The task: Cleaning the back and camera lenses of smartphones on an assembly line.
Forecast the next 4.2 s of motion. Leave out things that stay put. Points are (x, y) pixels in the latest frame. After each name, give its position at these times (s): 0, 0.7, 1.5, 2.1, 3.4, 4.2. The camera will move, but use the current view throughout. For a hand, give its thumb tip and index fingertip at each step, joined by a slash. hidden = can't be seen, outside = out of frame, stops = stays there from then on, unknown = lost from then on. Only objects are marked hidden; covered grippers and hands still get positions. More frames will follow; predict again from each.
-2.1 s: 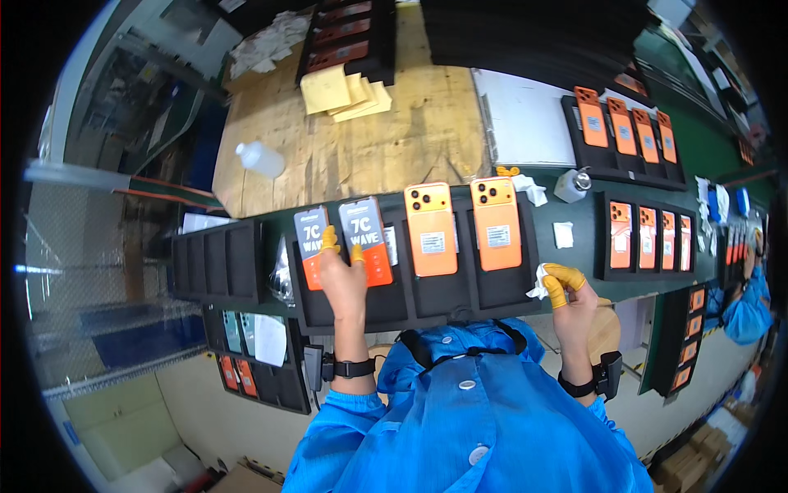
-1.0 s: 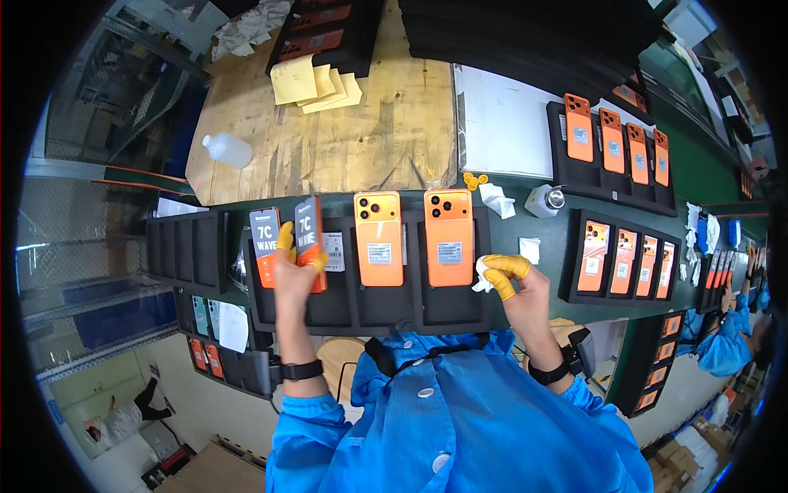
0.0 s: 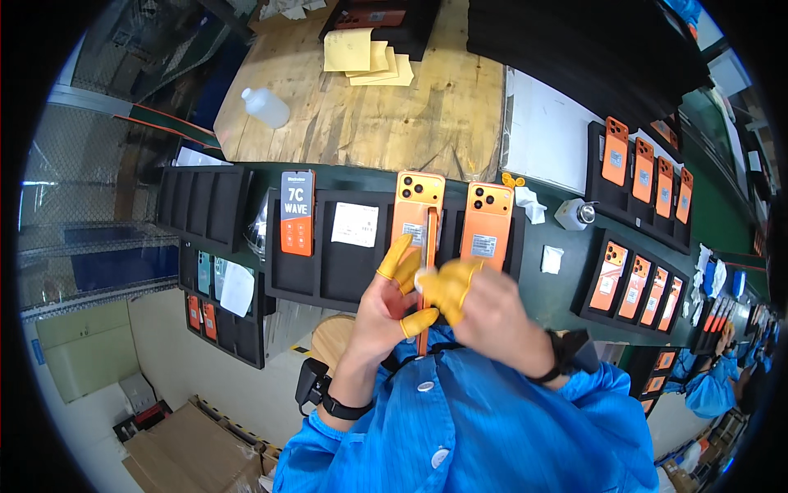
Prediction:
orange smartphone with 7C WAVE screen film: (427, 280) (385, 257) (385, 292) (368, 217) (370, 219) (358, 222)
crumpled white wipe: (424, 279) hidden hidden (401, 302) (393, 244) (365, 244)
left hand: (438, 320)/(409, 241) (393, 299)/(376, 214) (377, 284)/(400, 266) (346, 199)/(367, 198) (327, 200)/(368, 198) (309, 212)/(345, 200)
right hand: (447, 298)/(426, 277) (410, 265)/(386, 245) (379, 333)/(367, 321) (402, 320)/(401, 309) (395, 265)/(394, 255) (375, 275)/(366, 248)

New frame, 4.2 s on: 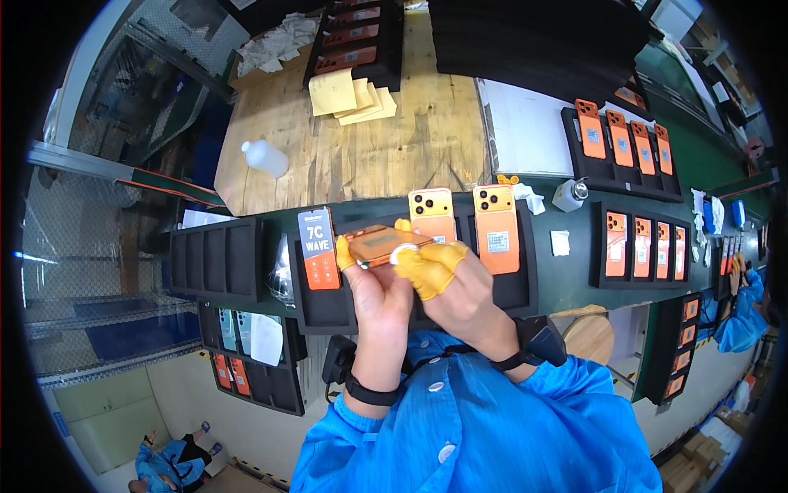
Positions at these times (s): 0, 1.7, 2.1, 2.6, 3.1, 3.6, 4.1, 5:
orange smartphone with 7C WAVE screen film: (384, 244) (420, 311) (415, 304) (420, 302) (407, 280) (401, 303) (378, 240) (374, 241)
crumpled white wipe: (403, 254) (427, 266) (446, 265) (440, 267) (457, 277) (461, 223) (524, 260) (486, 254)
left hand: (337, 242)/(368, 226) (421, 364)/(413, 271) (421, 337)/(411, 273) (431, 334)/(414, 268) (427, 303)/(400, 256) (412, 316)/(389, 273) (363, 239)/(368, 231) (343, 266)/(311, 240)
right hand: (416, 281)/(406, 256) (439, 272)/(429, 258) (448, 267)/(440, 252) (449, 271)/(443, 256) (452, 279)/(448, 264) (462, 225)/(464, 213) (527, 255)/(531, 247) (493, 253)/(495, 240)

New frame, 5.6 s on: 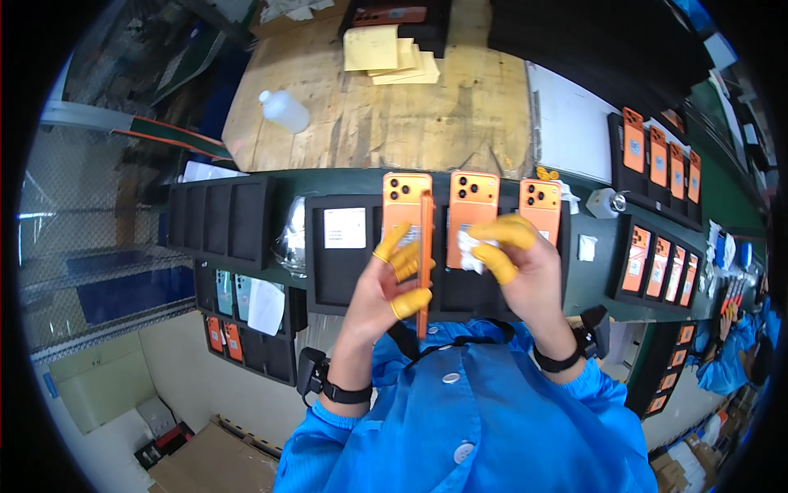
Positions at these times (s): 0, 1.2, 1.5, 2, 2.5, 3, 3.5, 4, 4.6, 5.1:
orange smartphone with 7C WAVE screen film: (425, 264) (480, 275) (472, 292) (463, 277) (448, 233) (442, 230) (448, 233) (413, 203) hidden hidden
crumpled white wipe: (469, 250) (476, 234) (455, 306) (468, 294) (483, 280) (483, 271) (467, 259) (504, 233) hidden hidden
left hand: (427, 295)/(405, 224) (478, 312)/(461, 241) (460, 314)/(453, 245) (465, 285)/(454, 246) (421, 214)/(440, 209) (416, 223)/(433, 206) (397, 224)/(430, 205) (386, 200)/(403, 173) (477, 214)/(461, 154) (491, 227)/(460, 153)
right hand: (480, 246)/(480, 227) (493, 271)/(483, 249) (474, 322)/(464, 306) (474, 344)/(462, 327) (485, 303)/(493, 287) (482, 289)/(492, 278) (474, 288)/(478, 270) (458, 267)/(475, 239) (503, 269)/(508, 241) (517, 269)/(517, 250)

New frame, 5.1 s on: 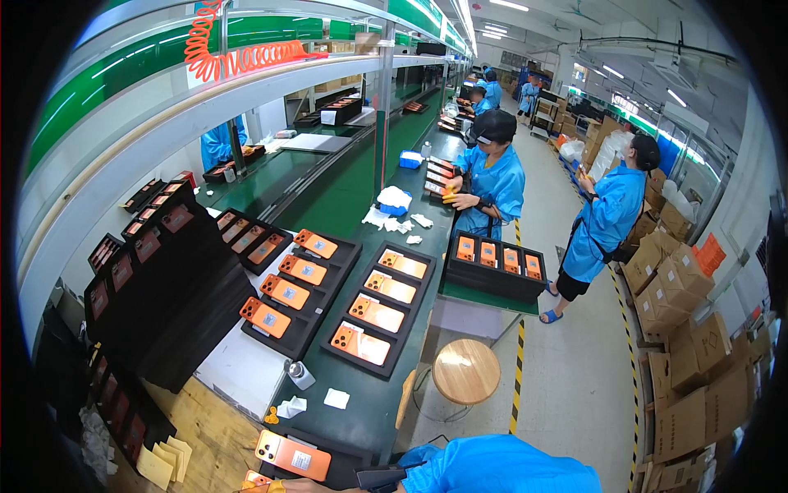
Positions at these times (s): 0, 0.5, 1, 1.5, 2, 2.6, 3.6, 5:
left hand: outside outside outside outside outside outside/(283, 492) outside outside
right hand: outside outside outside/(264, 490) (266, 479)/(256, 478) outside (288, 488)/(282, 485) outside outside

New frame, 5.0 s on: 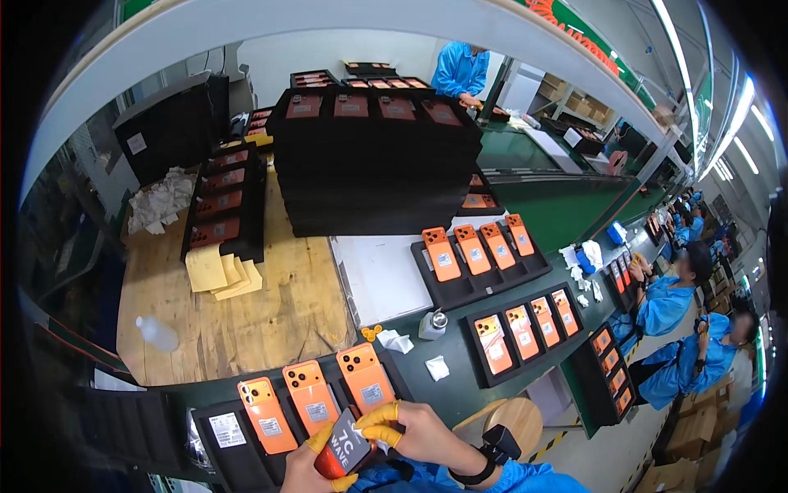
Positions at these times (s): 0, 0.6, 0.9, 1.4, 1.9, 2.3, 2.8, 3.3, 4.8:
orange smartphone with 7C WAVE screen film: (343, 449) (336, 437) (347, 445) (351, 417) (358, 431) (341, 422) (360, 432) (220, 422) (240, 436)
crumpled white wipe: (361, 430) (376, 430) (347, 419) hidden hidden hidden hidden (430, 416) (394, 409)
left hand: (355, 475)/(331, 429) (358, 474)/(322, 423) (364, 467)/(335, 421) (362, 444)/(353, 414) (362, 447)/(357, 422) (347, 436)/(340, 418) (355, 445)/(343, 408) (197, 424)/(219, 405) (204, 425)/(199, 423)
right hand: (364, 429)/(360, 418) (368, 416)/(363, 405) (362, 441)/(352, 426) (369, 440)/(368, 427) (378, 436)/(372, 418) (356, 435)/(361, 427) (394, 389)/(401, 383) (436, 408)/(436, 398) (392, 409)/(395, 402)

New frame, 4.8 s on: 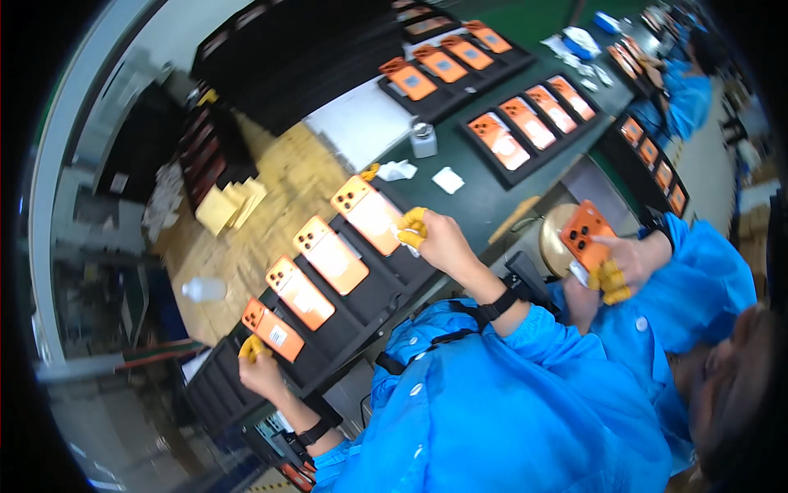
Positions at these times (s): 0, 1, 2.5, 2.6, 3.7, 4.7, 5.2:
orange smartphone with back label: (591, 238) (591, 238) (571, 243) (569, 243) (551, 206) (472, 222) (466, 223)
left hand: (255, 340)/(252, 343) (528, 242)/(531, 222) (536, 255)/(536, 231) (536, 256)/(536, 232) (518, 229)/(516, 168) (442, 205)/(430, 166) (447, 227)/(435, 180)
right hand: (400, 236)/(401, 228) (466, 279)/(468, 274) (602, 261)/(628, 240) (599, 258)/(623, 235) (579, 212)/(586, 189) (501, 216)/(492, 192) (504, 235)/(476, 210)

